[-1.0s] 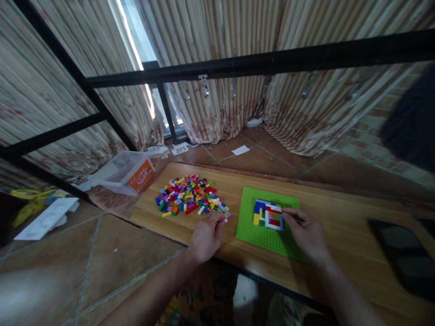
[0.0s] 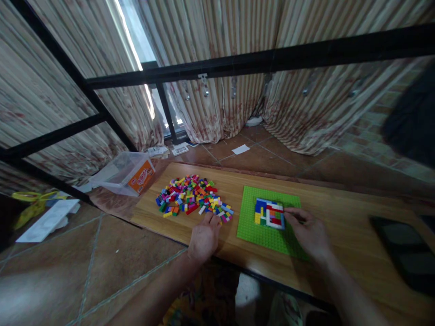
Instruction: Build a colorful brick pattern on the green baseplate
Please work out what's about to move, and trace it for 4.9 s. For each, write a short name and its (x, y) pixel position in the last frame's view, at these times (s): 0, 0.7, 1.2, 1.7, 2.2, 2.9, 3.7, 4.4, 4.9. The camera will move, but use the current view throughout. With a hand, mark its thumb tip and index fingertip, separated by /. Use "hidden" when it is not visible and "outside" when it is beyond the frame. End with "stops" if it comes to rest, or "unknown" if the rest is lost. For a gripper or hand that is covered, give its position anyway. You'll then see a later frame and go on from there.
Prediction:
left hand: (217, 224)/(220, 226) (225, 223)/(228, 224) (268, 217)/(264, 220) (272, 218)/(271, 218) (260, 228)/(264, 221) (261, 229)/(266, 224) (262, 242)/(271, 222) (264, 238)/(273, 224) (240, 242)/(248, 226)
right hand: (286, 213)/(283, 212) (289, 211)/(286, 210) (268, 224)/(265, 217) (274, 218)/(269, 216) (274, 218)/(272, 216) (273, 219)/(272, 217) (274, 215)/(278, 207) (274, 215)/(278, 205) (301, 207)/(302, 202)

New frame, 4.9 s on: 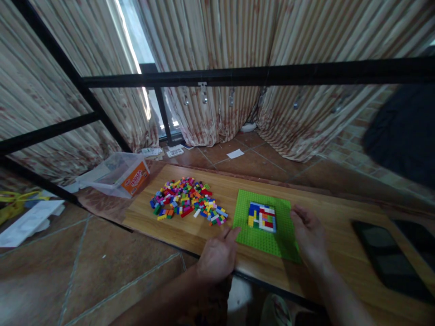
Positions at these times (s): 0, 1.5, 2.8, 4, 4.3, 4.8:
small yellow square brick: hidden hidden (215, 230) (198, 219) (197, 220) (207, 215)
left hand: (234, 245)/(242, 230) (222, 213)/(221, 204) (218, 222)/(219, 224) (196, 213)/(199, 213) stops
right hand: (292, 211)/(293, 206) (258, 222)/(257, 212) (216, 224)/(216, 222) (199, 211)/(199, 215) (195, 210)/(199, 214) (206, 206)/(209, 208)

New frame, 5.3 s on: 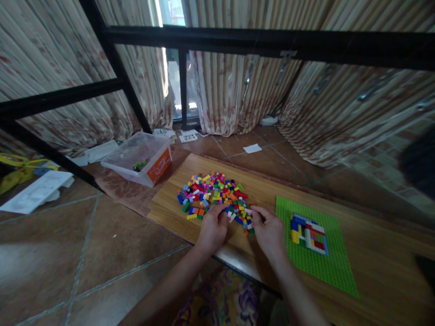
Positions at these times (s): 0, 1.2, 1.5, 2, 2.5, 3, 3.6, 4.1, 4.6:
left hand: (226, 213)/(231, 206) (226, 211)/(229, 205) (215, 196)/(218, 193) (230, 205)/(227, 210) (244, 222)/(239, 227) (244, 228)/(241, 231) (237, 222)/(234, 225) (239, 226)/(237, 228) (237, 227)/(239, 226)
right hand: (254, 210)/(249, 208) (243, 212)/(242, 209) (245, 216)/(241, 214) (243, 206)/(239, 205) (240, 220)/(236, 220) (247, 226)/(239, 226) (249, 219)/(244, 213) (239, 225)/(233, 223) (242, 227)/(238, 220)

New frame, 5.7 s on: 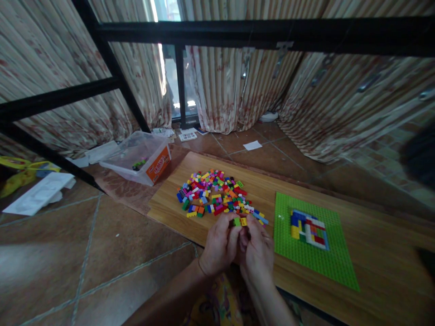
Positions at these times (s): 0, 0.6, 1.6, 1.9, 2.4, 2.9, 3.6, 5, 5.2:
small yellow square brick: (243, 221) (242, 226) (237, 227) (237, 227) hidden hidden hidden hidden hidden
long lime green brick: hidden hidden hidden hidden hidden hidden hidden (244, 230) (257, 229)
left hand: (239, 228)/(242, 222) (227, 227)/(235, 219) (237, 218)/(236, 222) (238, 220)/(238, 224) (240, 225)/(240, 229) (244, 224)/(240, 232) (227, 205)/(230, 208) (244, 234)/(245, 234) (269, 258)/(275, 259)
right hand: (249, 217)/(244, 222) (242, 219)/(241, 214) (239, 222)/(239, 216) (240, 222)/(239, 221) (244, 220)/(239, 224) (246, 220)/(240, 228) (247, 204)/(246, 205) (258, 236)/(253, 227) (277, 260)/(267, 246)

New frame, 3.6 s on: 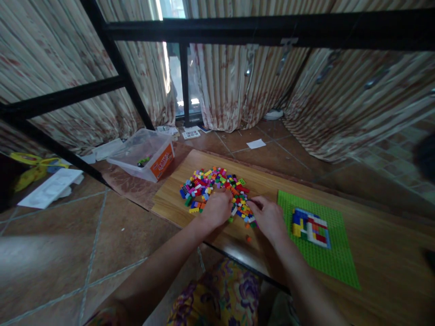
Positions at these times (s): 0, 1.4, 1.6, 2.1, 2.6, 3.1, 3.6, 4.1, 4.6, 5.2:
long lime green brick: hidden (245, 226) (258, 226) (291, 225) (297, 222) (298, 223) hidden hidden hidden hidden
left hand: (229, 202)/(232, 205) (245, 230)/(246, 230) (269, 254)/(275, 255) (292, 232)/(296, 219) (295, 224)/(298, 219) (297, 226)/(298, 218) (299, 219)/(300, 224) (295, 216)/(295, 217) (289, 214)/(293, 216) (223, 194)/(229, 191)
right hand: (249, 201)/(248, 203) (259, 232)/(254, 223) (277, 256)/(267, 242) (319, 230)/(314, 216) (311, 221)/(307, 210) (321, 218)/(321, 208) (311, 218)/(321, 206) (309, 217)/(320, 205) (313, 217)/(321, 207) (328, 220)/(328, 213)

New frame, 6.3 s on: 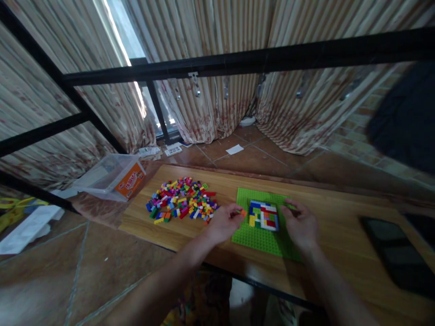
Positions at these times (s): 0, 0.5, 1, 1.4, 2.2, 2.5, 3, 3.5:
orange brick: (243, 213) (255, 215) stops
left hand: (242, 217)/(246, 214) (256, 218)/(257, 217) (259, 220)/(259, 215) (259, 219)/(258, 216) (254, 222)/(254, 216) (256, 220)/(258, 218) (255, 220)/(256, 213) (253, 220)/(254, 212)
right hand: (283, 205)/(283, 201) (284, 204)/(284, 200) (281, 205)/(281, 200) (281, 206)/(280, 202) (277, 208)/(276, 204) (277, 208)/(275, 204) (270, 209)/(275, 201) (262, 212)/(270, 201)

